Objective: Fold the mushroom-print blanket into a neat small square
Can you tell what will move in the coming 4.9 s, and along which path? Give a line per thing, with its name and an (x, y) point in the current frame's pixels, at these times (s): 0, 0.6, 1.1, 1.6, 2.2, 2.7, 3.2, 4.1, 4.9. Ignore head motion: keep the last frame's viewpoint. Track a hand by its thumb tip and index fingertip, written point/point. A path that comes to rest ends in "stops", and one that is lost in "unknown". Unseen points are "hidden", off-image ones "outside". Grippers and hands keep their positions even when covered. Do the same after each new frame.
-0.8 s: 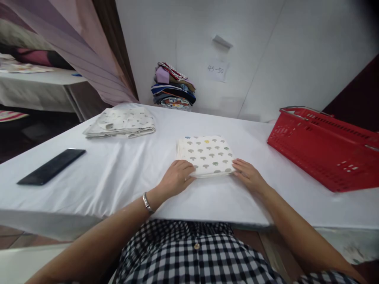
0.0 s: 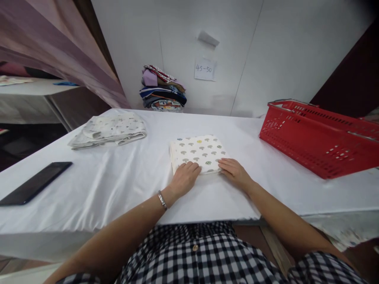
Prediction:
mushroom-print blanket: (198, 154) (199, 154) (194, 156) (199, 156) (204, 158) (202, 158) (217, 150) (208, 145) (217, 153)
left hand: (197, 172)/(200, 171) (189, 174)/(198, 169) (188, 177)/(200, 170) (197, 159)/(196, 150) (193, 157)/(188, 148) (179, 152)/(173, 144) (181, 154)/(178, 146) (196, 163)/(200, 160) (197, 134)/(197, 133)
right hand: (222, 172)/(217, 166) (223, 173)/(216, 169) (201, 160)/(197, 153) (198, 160)/(196, 153) (214, 143)/(215, 138) unknown

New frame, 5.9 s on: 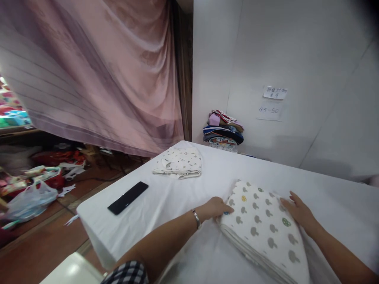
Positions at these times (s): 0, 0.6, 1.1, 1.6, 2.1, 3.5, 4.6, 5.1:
mushroom-print blanket: (265, 225) (256, 219) (260, 228) (258, 223) (255, 223) (256, 220) (248, 211) (231, 203)
left hand: (233, 212)/(225, 212) (232, 209)/(227, 209) (249, 204)/(242, 189) (231, 199)/(229, 195) (233, 213)/(225, 216) (231, 211)/(221, 216) (222, 197)/(218, 199) (212, 194)/(207, 196)
right hand: (281, 197)/(289, 192) (271, 242)/(270, 224) (258, 200)/(262, 189) (262, 202)/(267, 194) unknown

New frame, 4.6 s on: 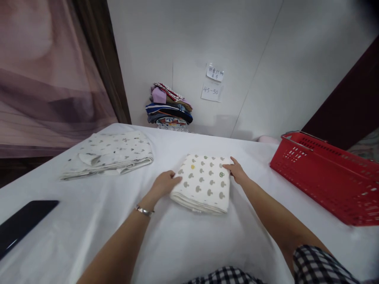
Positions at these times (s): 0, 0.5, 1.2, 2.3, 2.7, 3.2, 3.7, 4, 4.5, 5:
mushroom-print blanket: (203, 181) (189, 181) (188, 183) (206, 176) (206, 176) (206, 184) (210, 181) stops
left hand: (179, 178)/(175, 182) (168, 179)/(163, 183) (168, 181)/(163, 184) (188, 180)/(191, 185) (193, 184)/(189, 181) (205, 195)/(202, 191) (174, 173)/(173, 168) (178, 167)/(179, 163) (174, 165)/(178, 162) (178, 162)/(179, 157)
right hand: (223, 165)/(230, 158) (208, 166)/(210, 157) (201, 187)/(200, 175) (214, 158)/(222, 151) (215, 168)/(219, 164) (205, 166)/(204, 155) (191, 176)/(191, 167) (194, 183)/(194, 173) stops

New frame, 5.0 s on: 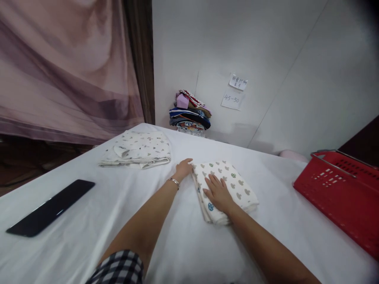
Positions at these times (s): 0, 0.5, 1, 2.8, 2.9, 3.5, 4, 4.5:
mushroom-print blanket: (224, 189) (225, 189) (220, 189) (217, 188) (217, 188) (222, 189) (222, 180) (234, 180)
left hand: (193, 165)/(195, 161) (207, 176)/(208, 170) (198, 180)/(193, 172) unknown
right hand: (205, 190)/(205, 179) (204, 198)/(203, 185) (238, 179)/(239, 172) (221, 191)/(217, 180) (220, 192)/(216, 179) (218, 204)/(223, 177) (229, 194)/(229, 175) (250, 195)/(244, 174)

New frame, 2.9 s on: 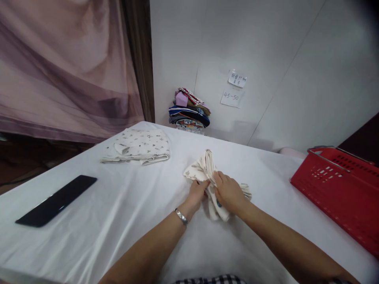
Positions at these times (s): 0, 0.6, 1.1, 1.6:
mushroom-print blanket: (214, 183) (219, 184) (219, 176) (231, 175)
left hand: (211, 179)/(209, 179) (219, 187)/(217, 184) (219, 190)/(212, 180) (221, 194)/(218, 193)
right hand: (217, 187)/(213, 175) (215, 198)/(220, 173) (225, 189)/(227, 171) (246, 189)/(240, 169)

